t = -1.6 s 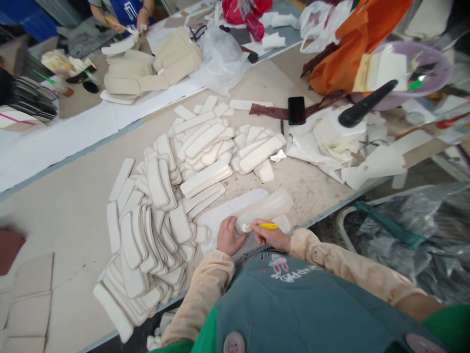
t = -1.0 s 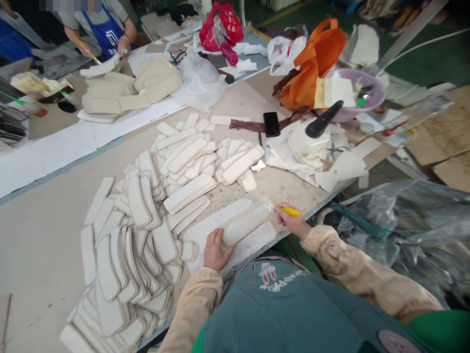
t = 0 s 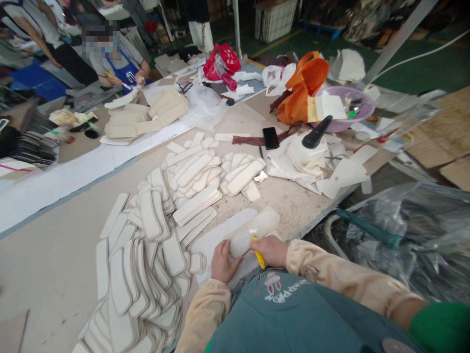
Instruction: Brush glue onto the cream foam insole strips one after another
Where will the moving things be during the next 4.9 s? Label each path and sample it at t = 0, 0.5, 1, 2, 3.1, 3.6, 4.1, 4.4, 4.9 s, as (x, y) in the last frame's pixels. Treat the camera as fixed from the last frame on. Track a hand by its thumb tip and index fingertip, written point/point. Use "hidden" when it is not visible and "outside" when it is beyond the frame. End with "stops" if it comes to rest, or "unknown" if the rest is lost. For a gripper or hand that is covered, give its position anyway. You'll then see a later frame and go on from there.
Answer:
yellow glue brush: (258, 252) (259, 256) (264, 242) (288, 234) (288, 216) (303, 226) (286, 217) (281, 216) (281, 216)
cream foam insole strip: (196, 203) (196, 203) (196, 203) (198, 199) (243, 232) (268, 248) (254, 232) stops
left hand: (239, 258)/(231, 241) (240, 259)/(231, 240) (241, 264)/(231, 242) (193, 211)/(191, 204) (227, 239)/(230, 243) (251, 268)/(247, 266) (233, 250)/(226, 250) (232, 249)/(226, 248) (233, 249)/(227, 246)
right hand: (252, 253)/(256, 251) (253, 255)/(255, 254) (257, 245)/(257, 248) (278, 235)/(276, 232) (279, 218)/(278, 213) (289, 230)/(293, 226) (276, 221)/(278, 217) (273, 219)/(275, 216) (273, 218)/(275, 216)

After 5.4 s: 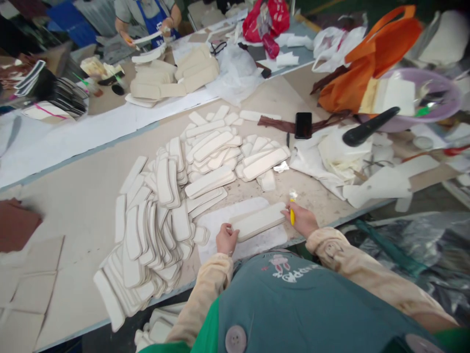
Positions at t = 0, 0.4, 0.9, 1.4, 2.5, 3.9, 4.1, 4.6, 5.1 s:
yellow glue brush: (292, 213) (269, 227) (290, 221) (300, 218) (354, 217) (351, 226) (350, 228) (332, 224) (299, 228)
cream foam insole strip: (258, 221) (255, 222) (259, 220) (266, 223) (295, 224) (297, 240) (296, 243) (269, 239) (229, 238)
beige insole backing strip: (258, 224) (258, 224) (258, 224) (263, 225) (283, 218) (288, 230) (287, 232) (264, 230) (232, 232)
left hand: (237, 230)/(232, 227) (237, 229)/(232, 225) (237, 229)/(232, 226) (241, 230)/(236, 227) (236, 183)/(231, 179) (215, 196)/(234, 188) (212, 203)/(232, 191) (196, 207)/(210, 195) (173, 206)/(181, 195)
right hand: (284, 211)/(288, 209) (265, 231)/(263, 226) (283, 227)/(281, 216) (291, 222)/(290, 210) (327, 225)/(329, 213) (326, 236)/(323, 216) (326, 239)/(323, 217) (307, 238)/(306, 216) (270, 236)/(275, 221)

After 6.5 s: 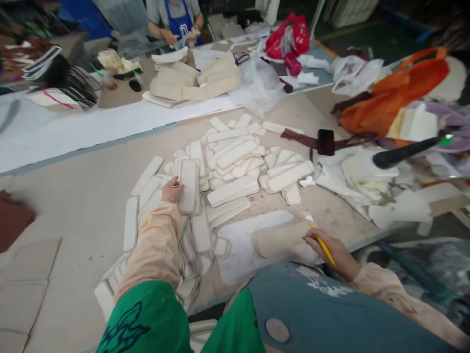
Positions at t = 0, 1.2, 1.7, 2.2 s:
yellow glue brush: (322, 244) (352, 263) (353, 270) (344, 260)
left hand: (185, 183)/(181, 179) (274, 262)/(262, 235) (275, 254)/(267, 231) (266, 253)/(260, 241)
right hand: (308, 242)/(305, 240) (337, 261)/(326, 255) (340, 272)/(327, 264) (330, 261)/(327, 258)

